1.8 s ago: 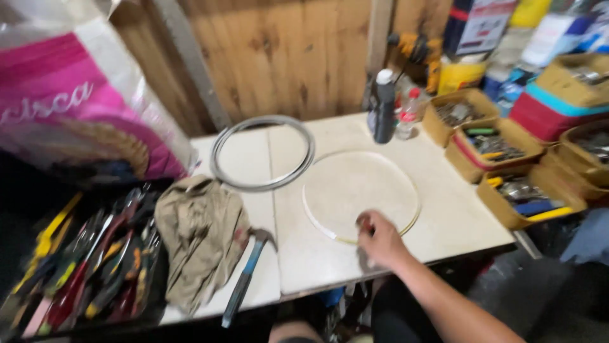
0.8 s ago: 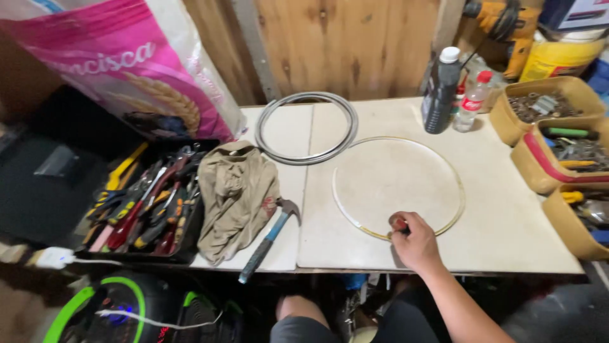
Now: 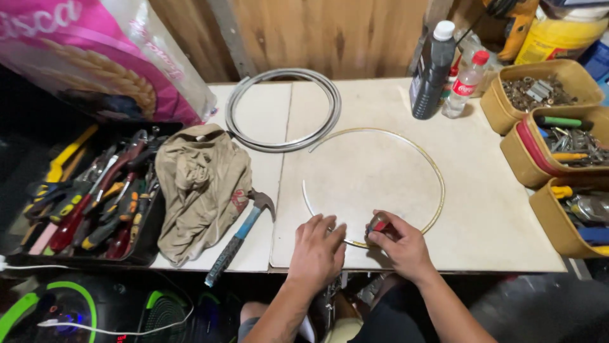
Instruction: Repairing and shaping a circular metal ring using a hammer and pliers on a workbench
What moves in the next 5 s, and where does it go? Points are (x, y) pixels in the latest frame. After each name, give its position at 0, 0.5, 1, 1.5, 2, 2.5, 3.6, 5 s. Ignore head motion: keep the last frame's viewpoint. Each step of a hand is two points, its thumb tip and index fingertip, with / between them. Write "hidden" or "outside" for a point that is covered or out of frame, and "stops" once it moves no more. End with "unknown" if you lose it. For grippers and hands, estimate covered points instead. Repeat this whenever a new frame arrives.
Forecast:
claw hammer with blue and black handle: (240, 235) (240, 235) (246, 225) (255, 241) (300, 267) (312, 270) (379, 236) (373, 238)
screwdriver with red and black handle: (378, 226) (389, 219) (401, 224) (421, 208) (394, 219) (392, 219) hidden hidden
left hand: (341, 245)/(343, 227) (356, 239)/(355, 233) (262, 242)/(252, 220) (260, 251)/(252, 237) (304, 274)/(299, 254) (315, 276)/(311, 251) (369, 265)/(374, 226) (365, 263)/(370, 224)
right hand: (371, 235)/(374, 214) (376, 227)/(386, 208) (391, 227)/(401, 215) (417, 216)/(425, 195) (393, 229)/(395, 209) (389, 230)/(391, 211) (387, 232)/(384, 218) (386, 232)/(385, 219)

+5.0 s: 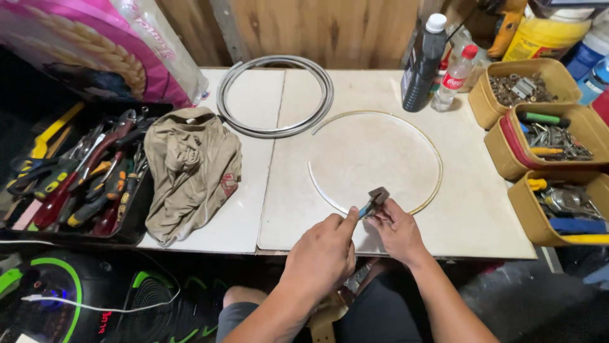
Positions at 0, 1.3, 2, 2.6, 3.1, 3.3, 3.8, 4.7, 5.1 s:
claw hammer with blue and black handle: (355, 218) (350, 226) (351, 231) (327, 225) (328, 224) (327, 219) (345, 227) (352, 231) (328, 219)
left hand: (347, 243)/(353, 207) (345, 249)/(352, 214) (343, 252)/(352, 221) (324, 239)/(327, 212) (323, 239)/(327, 212) (326, 233)/(328, 205) (340, 249)/(348, 216) (342, 248)/(353, 218) (327, 234)/(329, 206)

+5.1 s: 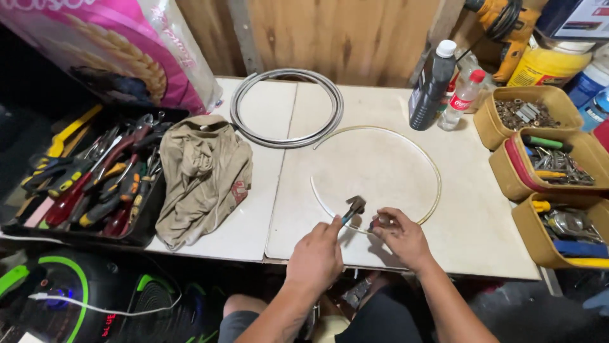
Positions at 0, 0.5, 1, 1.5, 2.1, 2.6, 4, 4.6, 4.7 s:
claw hammer with blue and black handle: (338, 230) (332, 242) (332, 242) (331, 241) (331, 241) (366, 233) (323, 236) stops
screwdriver with red and black handle: (382, 221) (379, 217) (379, 209) (388, 214) (382, 217) hidden (380, 210) (383, 218) (383, 219)
left hand: (336, 244)/(339, 216) (329, 257)/(333, 230) (328, 256)/(331, 229) (327, 255)/(330, 229) (328, 256)/(331, 229) (356, 254)/(368, 218) (320, 247)/(323, 220) stops
right hand: (374, 230)/(377, 213) (375, 222)/(375, 215) (376, 207)/(376, 213) (385, 217)/(385, 212) (379, 225)/(379, 215) (377, 228)/(377, 223) (378, 210)/(374, 213) (380, 224)/(378, 222) (379, 225)/(378, 223)

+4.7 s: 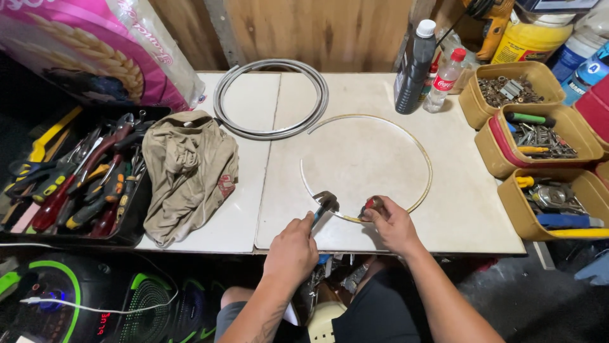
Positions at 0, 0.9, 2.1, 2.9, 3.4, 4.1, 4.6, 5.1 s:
claw hammer with blue and black handle: (311, 227) (311, 226) (350, 221) (316, 227) stops
screwdriver with red and black handle: (370, 205) (373, 206) hidden (369, 205) (371, 203) (368, 199) (361, 201) (382, 216)
left hand: (309, 238)/(311, 212) (310, 240)/(311, 212) (342, 239)/(350, 206) (316, 241)/(318, 214) (310, 244)/(313, 217) (312, 244)/(313, 217) (312, 244)/(313, 217) (309, 239)/(315, 218)
right hand: (366, 211)/(365, 209) (363, 214)/(367, 209) (361, 219)/(367, 213) (362, 212)/(366, 203) (366, 203)/(367, 206) (363, 194)/(373, 209) (357, 202)/(356, 203) (376, 229)/(375, 219)

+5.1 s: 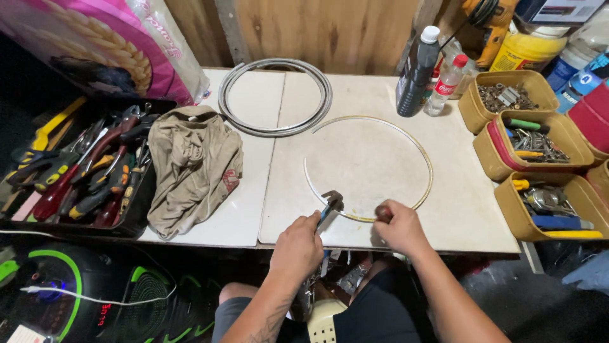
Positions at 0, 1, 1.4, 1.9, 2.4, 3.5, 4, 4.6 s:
claw hammer with blue and black handle: (317, 224) (302, 219) (290, 224) (271, 219) stops
screwdriver with red and black handle: (383, 213) (384, 200) (398, 206) (394, 201) (381, 222) (390, 231) (406, 218) (391, 228)
thin open gold and silver metal ring: (368, 169) (368, 169) (375, 157) (377, 156) (370, 170) (375, 175) (382, 163) (375, 171)
left hand: (313, 234)/(317, 214) (301, 225)/(305, 206) (294, 226)/(290, 207) (349, 219)/(346, 202) (319, 283)/(323, 264) (345, 236)/(359, 217) (349, 239)/(352, 223) (302, 274)/(301, 253)
right hand: (377, 226)/(375, 216) (376, 214)/(376, 199) (398, 215)/(389, 204) (392, 208)/(387, 195) (383, 231)/(376, 218) (382, 237)/(386, 232) (391, 218)/(397, 212) (381, 228)/(384, 222)

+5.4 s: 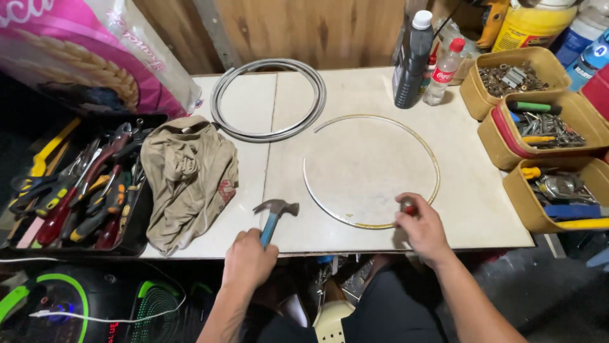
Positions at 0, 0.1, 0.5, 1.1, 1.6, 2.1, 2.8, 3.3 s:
claw hammer with blue and black handle: (264, 242) (262, 247) (261, 217) (260, 219) (262, 219) (256, 258) (320, 253) (334, 246)
screwdriver with red and black handle: (407, 208) (394, 207) (380, 218) (382, 238) (372, 214) (370, 215) (365, 218) (365, 218)
left hand: (269, 246)/(260, 242) (268, 251)/(260, 243) (291, 230)/(289, 218) (313, 302)/(312, 283) (271, 228)/(257, 210) (263, 270)/(255, 255) (327, 263)/(323, 243) (336, 259)/(333, 231)
right hand: (396, 216)/(395, 201) (385, 215)/(384, 199) (374, 222)/(374, 214) (373, 234)/(375, 233) (364, 226)/(370, 201) (369, 225)/(369, 207) (367, 225)/(366, 201) (365, 228)/(361, 218)

